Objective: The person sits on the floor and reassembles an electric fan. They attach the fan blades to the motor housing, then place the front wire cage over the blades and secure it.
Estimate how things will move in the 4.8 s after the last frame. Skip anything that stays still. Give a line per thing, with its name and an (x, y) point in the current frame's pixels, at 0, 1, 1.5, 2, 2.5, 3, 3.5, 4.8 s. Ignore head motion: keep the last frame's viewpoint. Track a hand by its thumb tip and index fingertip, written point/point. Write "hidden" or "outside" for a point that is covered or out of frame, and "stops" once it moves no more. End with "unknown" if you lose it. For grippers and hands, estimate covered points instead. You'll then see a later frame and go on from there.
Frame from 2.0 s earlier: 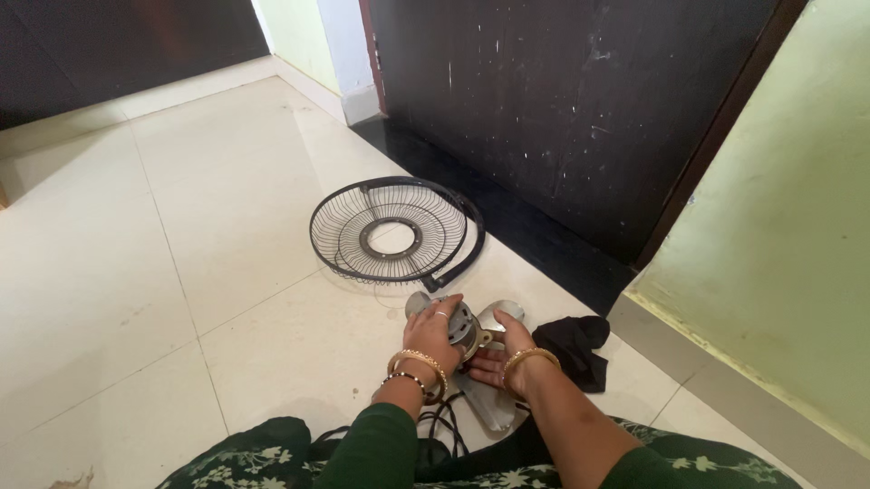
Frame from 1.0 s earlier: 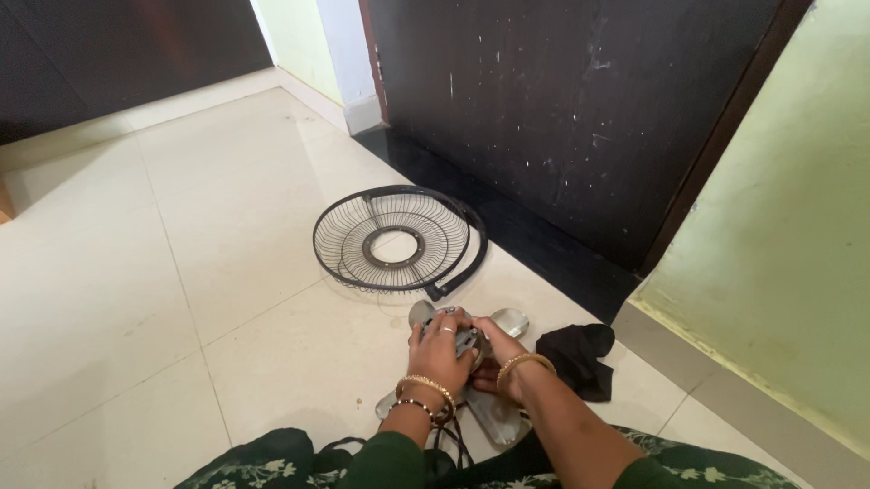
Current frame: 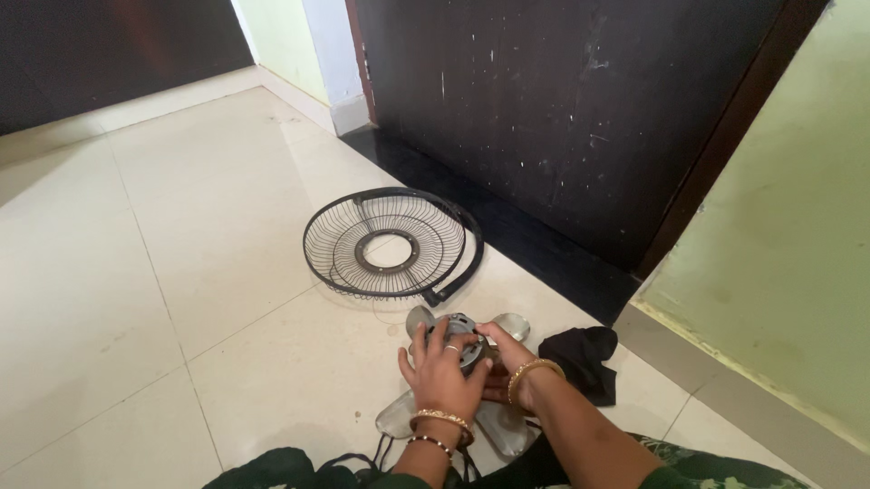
left hand: (488, 367)/(472, 340) (493, 378)/(470, 333) (489, 380)/(467, 335) (493, 387)/(463, 333) stops

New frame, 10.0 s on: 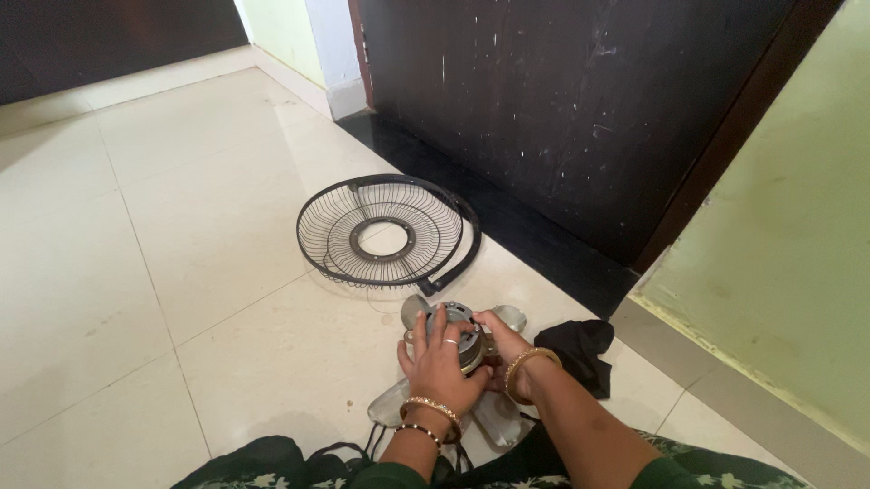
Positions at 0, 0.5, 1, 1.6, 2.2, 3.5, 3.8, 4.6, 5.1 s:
left hand: (487, 379)/(468, 331) (487, 378)/(470, 325) (486, 377)/(471, 331) (485, 377)/(470, 332) (486, 376)/(470, 331) (481, 350)/(449, 308) (478, 348)/(448, 307) (476, 348)/(459, 307) (472, 356)/(465, 318)
right hand: (476, 312)/(463, 346) (477, 311)/(466, 342) (476, 312)/(465, 343) (474, 311)/(465, 344) (478, 312)/(465, 343) (476, 313)/(468, 345) (476, 313)/(467, 347) (492, 334)/(483, 322) (481, 335)/(475, 327)

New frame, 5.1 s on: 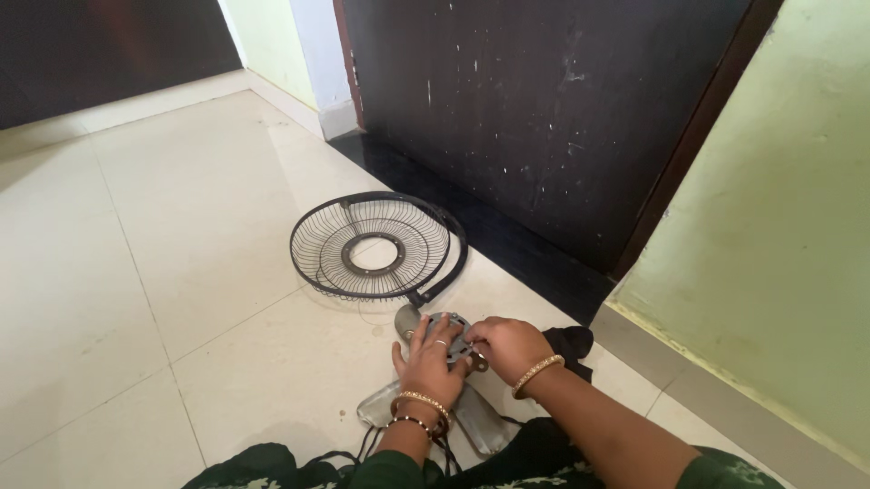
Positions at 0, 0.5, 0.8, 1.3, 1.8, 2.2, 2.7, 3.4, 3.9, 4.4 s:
left hand: (467, 366)/(460, 330) (469, 367)/(461, 332) (469, 368)/(463, 333) (463, 367)/(456, 333) (463, 367)/(457, 336) (464, 368)/(457, 335) (461, 367)/(456, 336) (462, 367)/(455, 350) (464, 366)/(462, 349) (466, 369)/(440, 317)

